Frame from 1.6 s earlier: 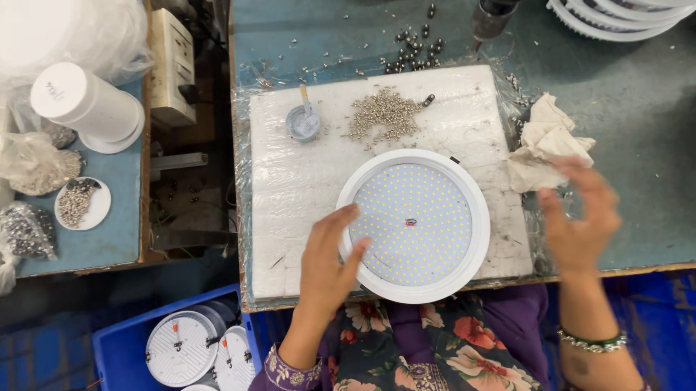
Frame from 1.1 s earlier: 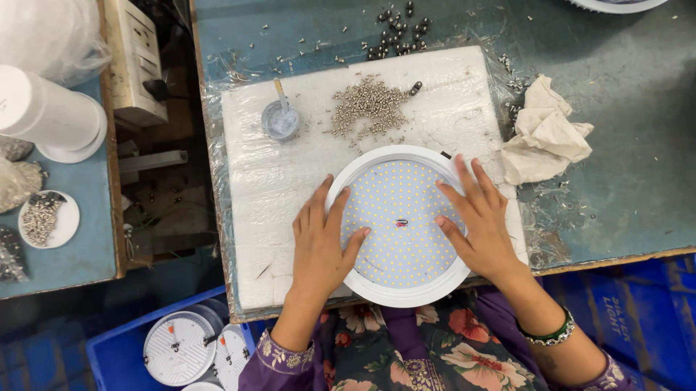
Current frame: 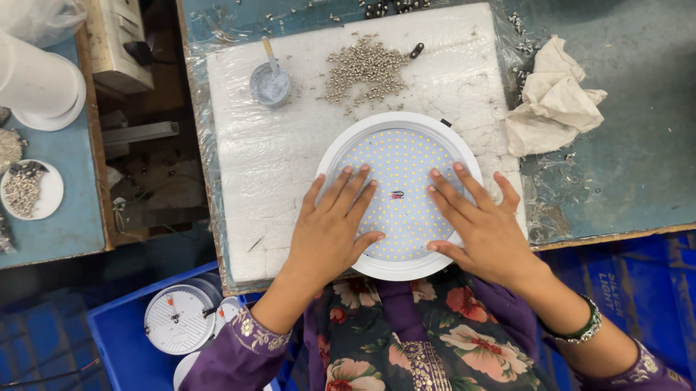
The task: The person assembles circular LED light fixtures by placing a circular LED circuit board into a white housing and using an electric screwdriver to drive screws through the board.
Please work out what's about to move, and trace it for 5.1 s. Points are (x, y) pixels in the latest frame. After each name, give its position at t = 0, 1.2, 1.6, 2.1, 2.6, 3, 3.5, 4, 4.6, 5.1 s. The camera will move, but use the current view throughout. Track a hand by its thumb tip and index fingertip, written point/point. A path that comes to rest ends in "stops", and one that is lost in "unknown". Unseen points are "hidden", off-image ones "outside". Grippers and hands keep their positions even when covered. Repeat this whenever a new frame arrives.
left hand: (383, 236)/(373, 183) (380, 241)/(366, 198) (381, 245)/(367, 202) (379, 249)/(366, 207) (380, 248)/(366, 207) (373, 246)/(365, 208) (371, 247)/(367, 210) (379, 250)/(371, 212) (384, 258)/(374, 226) (379, 254)/(382, 240)
right hand: (429, 245)/(432, 190) (420, 239)/(425, 191) (422, 237)/(425, 190) (422, 235)/(423, 192) (421, 231)/(421, 186) (432, 216)/(418, 181) (431, 210)/(415, 181) (434, 200)/(423, 174) (466, 243)/(452, 225) (491, 195)/(464, 191)

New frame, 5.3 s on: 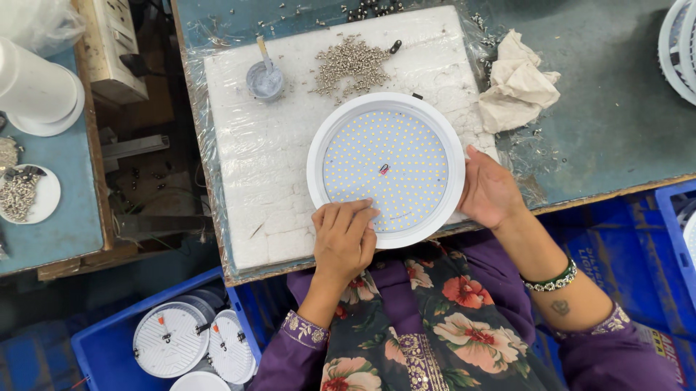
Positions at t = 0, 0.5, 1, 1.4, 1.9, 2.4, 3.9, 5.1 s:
round white light housing with LED board: (386, 171) (389, 171) (389, 174) (385, 176) (385, 175) (384, 173) (391, 147) (389, 165)
left hand: (369, 225)/(374, 211) (374, 222)/(375, 207) (406, 222)/(430, 173) (421, 207)/(420, 157) (426, 194)/(414, 148) (422, 204)/(417, 155) (387, 195)/(370, 147) (362, 202)/(356, 190)
right hand: (472, 149)/(439, 155) (466, 157)/(442, 162) (461, 164)/(438, 168) (456, 173)/(435, 178) (457, 179)/(436, 181) (455, 181)/(435, 182) (480, 167)/(472, 150) (424, 224)/(422, 179)

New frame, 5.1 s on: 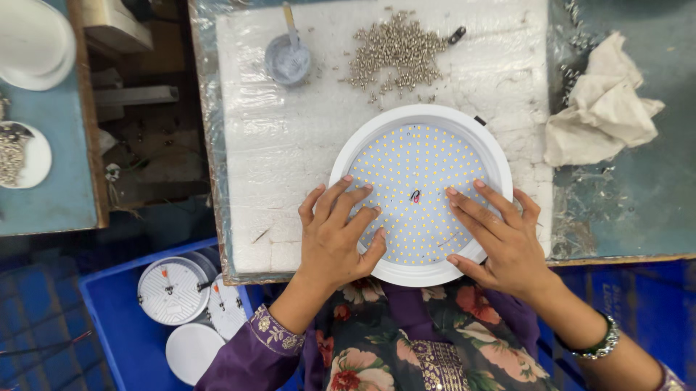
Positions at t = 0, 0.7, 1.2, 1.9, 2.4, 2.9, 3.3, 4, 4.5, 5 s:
round white light housing with LED board: (420, 195) (423, 179) stops
green electric screwdriver: hidden hidden hidden outside outside (682, 147) (670, 112) (604, 69) (594, 66) (577, 51)
small silver screw: hidden hidden hidden hidden (420, 195) (427, 188) (425, 166) hidden hidden hidden
left hand: (382, 229)/(377, 214) (377, 74)/(374, 69) (394, 116)/(394, 111) (407, 185)/(410, 164) (420, 197)/(417, 171) (424, 189)/(428, 156) (421, 168)/(436, 131) (419, 144)/(431, 114) (408, 142)/(429, 112) (415, 160)/(418, 125)
right hand: (448, 258)/(454, 206) (517, 198)/(521, 170) outside (566, 203)/(570, 161) (533, 204)/(534, 166) (537, 198)/(542, 159) (510, 166)/(525, 130) (464, 123)/(478, 94) (465, 122)/(481, 94) (449, 112)/(464, 91)

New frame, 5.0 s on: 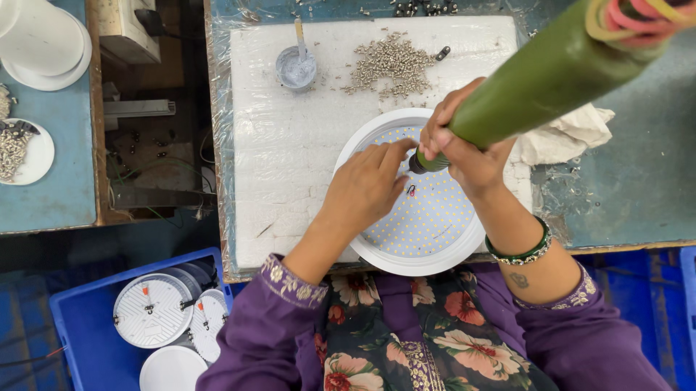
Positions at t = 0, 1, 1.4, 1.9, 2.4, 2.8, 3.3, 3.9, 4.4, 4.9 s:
green electric screwdriver: (533, 87) (516, 89) (585, 98) (583, 96) (604, 145) (599, 157) (600, 161) (557, 186) (544, 181) (537, 185)
small silver screw: hidden hidden hidden hidden (414, 204) (415, 209) (415, 210) (411, 208) (409, 219) (411, 220)
left hand: (406, 178)/(410, 147) (391, 198)/(390, 184) (396, 165)/(393, 162) (393, 163)/(393, 161) (413, 212)/(403, 196) (411, 211)/(398, 186) (409, 213)/(396, 185) (412, 213)/(415, 181) (415, 282)/(407, 233) (418, 276)/(409, 235)
right hand: (440, 131)/(451, 115) (428, 134)/(445, 125) (477, 143)/(492, 131) (477, 142)/(494, 132) (476, 190)/(490, 166) (481, 197)/(496, 175) (482, 203)/(496, 178) (447, 205)/(467, 189) (448, 201)/(467, 186) (453, 199)/(471, 189)

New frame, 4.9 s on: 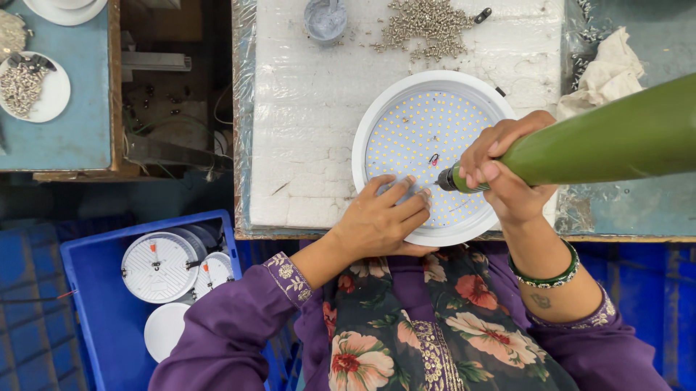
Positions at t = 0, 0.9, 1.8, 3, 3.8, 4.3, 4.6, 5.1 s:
green electric screwdriver: (576, 147) (574, 134) (563, 126) (644, 101) (664, 80) (647, 91) (632, 102) (567, 89)
small silver screw: hidden hidden hidden hidden (457, 160) (452, 164) (445, 162) (412, 161)
left hand: (431, 246)/(425, 203) (434, 244)/(427, 199) (432, 242)/(426, 199) (395, 124)/(400, 117) (434, 162)/(429, 151) (438, 165)/(433, 155) (429, 163)/(427, 152) (404, 158)/(403, 152)
right hand: (481, 160)/(501, 152) (464, 155)/(485, 143) (455, 151)/(473, 141) (516, 139)/(535, 130) (544, 101)/(563, 94) (543, 111)/(560, 102) (525, 118)/(545, 106) (452, 120)/(473, 110)

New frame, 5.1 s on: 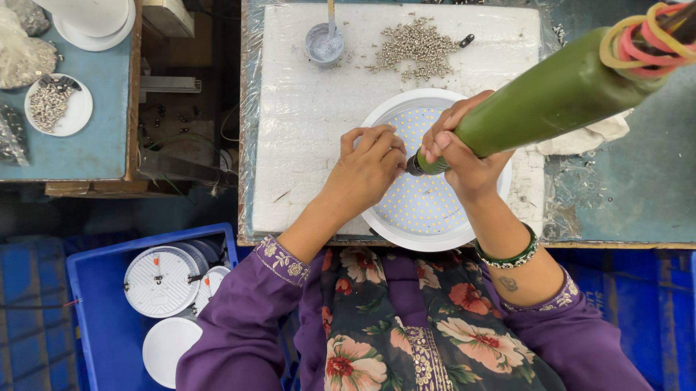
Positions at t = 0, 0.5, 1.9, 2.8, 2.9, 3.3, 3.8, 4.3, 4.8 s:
green electric screwdriver: (538, 103) (500, 90) (685, 124) (649, 103) (645, 106) (648, 111) (606, 113) (593, 114) (588, 117)
small silver screw: (405, 169) hidden (425, 171) hidden hidden hidden hidden hidden hidden
small silver screw: hidden hidden hidden (438, 177) (445, 181) (451, 185) (453, 168) (449, 166) (450, 162)
left hand: (399, 170)/(398, 165) (386, 170)/(395, 160) (390, 60)/(393, 58) (433, 179)/(432, 171) (438, 183)/(437, 174) (445, 187)/(441, 158) (446, 171)/(458, 141) (449, 161)/(457, 139) (448, 161)/(452, 141)
right hand: (440, 132)/(458, 123) (415, 130)/(430, 122) (564, 167)/(577, 157) (521, 146)/(540, 134) (521, 143)/(539, 133) (530, 145)/(545, 134) (501, 131)/(515, 128) (491, 133)/(510, 125) (487, 133)/(507, 124)

